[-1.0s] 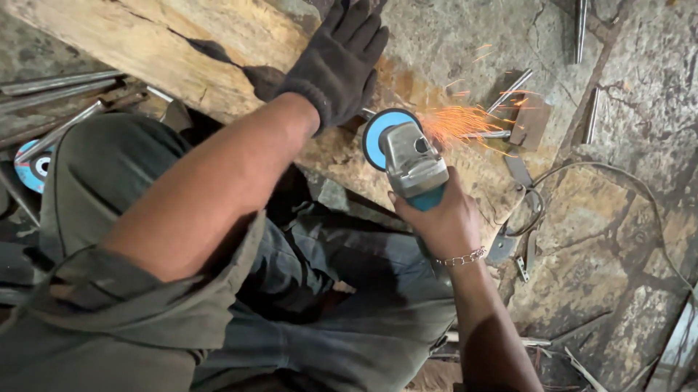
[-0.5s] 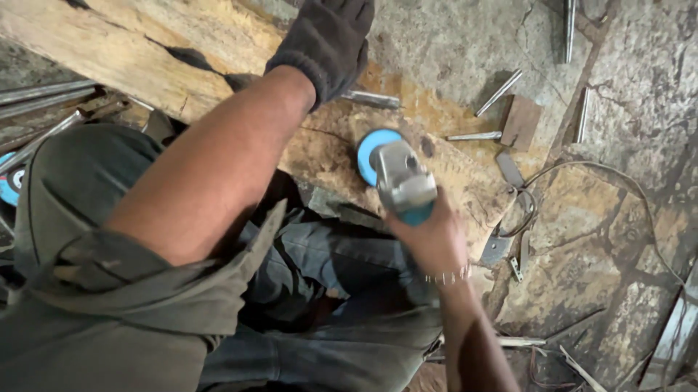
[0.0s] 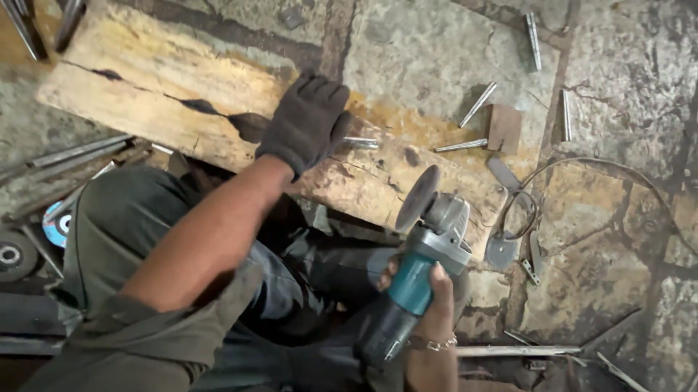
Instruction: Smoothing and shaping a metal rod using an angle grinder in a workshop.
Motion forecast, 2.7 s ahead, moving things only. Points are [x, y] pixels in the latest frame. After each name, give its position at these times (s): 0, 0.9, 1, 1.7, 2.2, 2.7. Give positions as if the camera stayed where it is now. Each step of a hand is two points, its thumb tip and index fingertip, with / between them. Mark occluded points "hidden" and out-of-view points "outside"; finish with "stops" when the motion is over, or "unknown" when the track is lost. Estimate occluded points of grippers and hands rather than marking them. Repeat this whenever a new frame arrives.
teal angle grinder: [420, 265] [433, 289] [433, 294] [420, 270] [444, 229] [496, 335]
short shiny metal rod: [356, 143] [348, 227] [362, 252] [408, 376] hidden hidden
left hand: [346, 115]/[341, 102] [349, 225]/[354, 223] [359, 249]/[369, 234] [368, 389]/[419, 315] unknown
right hand: [427, 270]/[403, 247] [465, 301]/[416, 265] [466, 305]/[419, 268] [448, 279]/[418, 244] [434, 251]/[414, 242] [483, 328]/[481, 349]

